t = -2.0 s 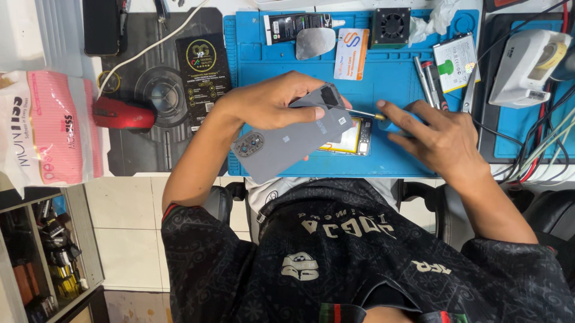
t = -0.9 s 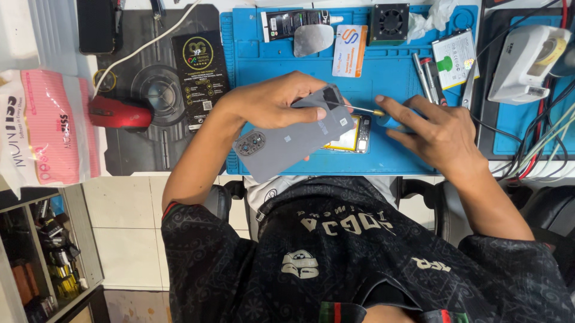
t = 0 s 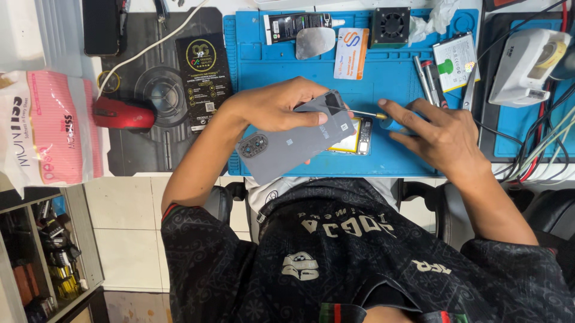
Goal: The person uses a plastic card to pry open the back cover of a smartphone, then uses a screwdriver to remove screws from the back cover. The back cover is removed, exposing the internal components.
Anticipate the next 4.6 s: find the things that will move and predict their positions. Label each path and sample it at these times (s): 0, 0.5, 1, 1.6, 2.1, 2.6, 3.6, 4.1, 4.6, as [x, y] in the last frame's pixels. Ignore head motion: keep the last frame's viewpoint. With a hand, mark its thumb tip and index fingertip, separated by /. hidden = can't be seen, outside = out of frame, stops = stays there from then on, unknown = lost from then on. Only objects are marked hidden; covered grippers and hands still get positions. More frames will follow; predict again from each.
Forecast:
gray phone back cover: [295, 138] [293, 138] [327, 108] [280, 56] [282, 62] [282, 64] [292, 48] [293, 50] [323, 52]
blue electric rotary tool with metal bit: [401, 124] [412, 129] [412, 112] [372, 114] [367, 122] [379, 118] [389, 115] [405, 105] [403, 108]
left hand: [329, 123]/[352, 116] [326, 127]/[350, 115] [278, 79]/[334, 49] [327, 67]/[330, 37] [336, 71]/[331, 43] [344, 79]/[340, 61] [345, 86]/[345, 79] [342, 94]/[344, 84] [347, 99]/[350, 96]
right hand: [392, 135]/[382, 101] [394, 139]/[403, 96] [381, 106]/[402, 90] [349, 120]/[371, 86] [355, 127]/[377, 82] [368, 122]/[384, 79] [380, 124]/[384, 80] [390, 118]/[400, 73] [390, 123]/[397, 78]

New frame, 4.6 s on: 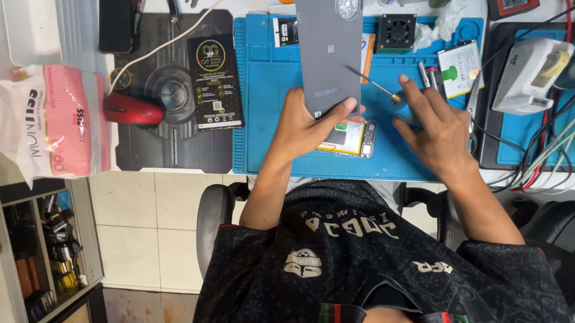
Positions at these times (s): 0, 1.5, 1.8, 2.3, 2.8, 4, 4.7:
gray phone back cover: [330, 52] [339, 52] [337, 49] [356, 58] [354, 58] [352, 54] [333, 67]
blue electric rotary tool with metal bit: [407, 110] [402, 116] [397, 124] [409, 112] [422, 101] [415, 117] [395, 119]
left hand: [352, 99]/[356, 96] [350, 100]/[361, 67] [351, 100]/[360, 65] [356, 117]/[361, 86] [354, 118]/[363, 79] [324, 85]/[362, 67] [345, 101]/[338, 53]
right hand: [393, 124]/[401, 80] [392, 130]/[398, 87] [390, 134]/[392, 91] [403, 124]/[410, 79] [404, 115]/[414, 69] [400, 125]/[412, 85] [367, 124]/[399, 93]

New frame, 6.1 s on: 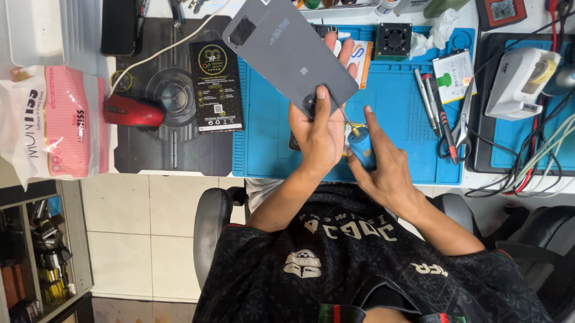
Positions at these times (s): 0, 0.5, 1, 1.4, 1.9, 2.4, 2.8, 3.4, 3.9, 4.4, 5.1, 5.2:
gray phone back cover: [291, 56] [291, 57] [295, 56] [299, 61] [365, 108] [336, 116] [324, 111] [335, 119] [343, 124] [339, 127] stops
blue electric rotary tool with metal bit: [361, 146] [364, 144] [374, 140] [393, 125] [442, 85] [433, 84] [381, 129] [386, 131] [389, 127] [388, 132] [393, 132] [393, 132]
left hand: [322, 85]/[312, 46] [324, 90]/[313, 48] [325, 85]/[324, 50] [324, 84]/[331, 59] [300, 113]/[290, 62] [350, 104]/[356, 74] [327, 95]/[324, 52] [340, 104]/[331, 70] [350, 108]/[335, 80] [354, 108]/[333, 79] [355, 108]/[337, 81] [355, 108]/[338, 81]
right hand: [350, 156]/[370, 111] [358, 153]/[378, 105] [363, 149]/[385, 102] [371, 128]/[398, 89] [397, 91]/[430, 59] [396, 104]/[421, 50] [368, 138]/[378, 93] [379, 138]/[389, 95] [377, 138]/[394, 92] [382, 144]/[392, 99] stops

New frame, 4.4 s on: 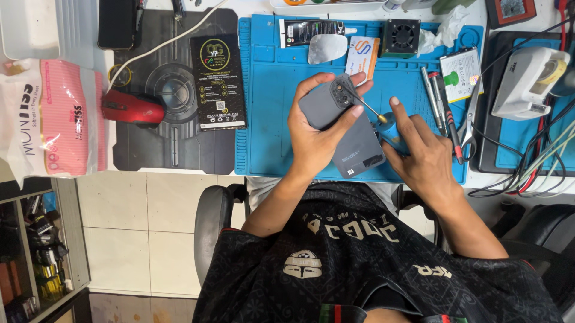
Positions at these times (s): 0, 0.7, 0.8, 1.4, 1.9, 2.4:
blue electric rotary tool with metal bit: [391, 132] [396, 131] [396, 131] [400, 130] stops
left hand: [357, 107]/[337, 78] [358, 107]/[341, 79] [358, 107]/[342, 79] [364, 112]/[350, 83] [362, 110]/[348, 83] [367, 114]/[353, 86]

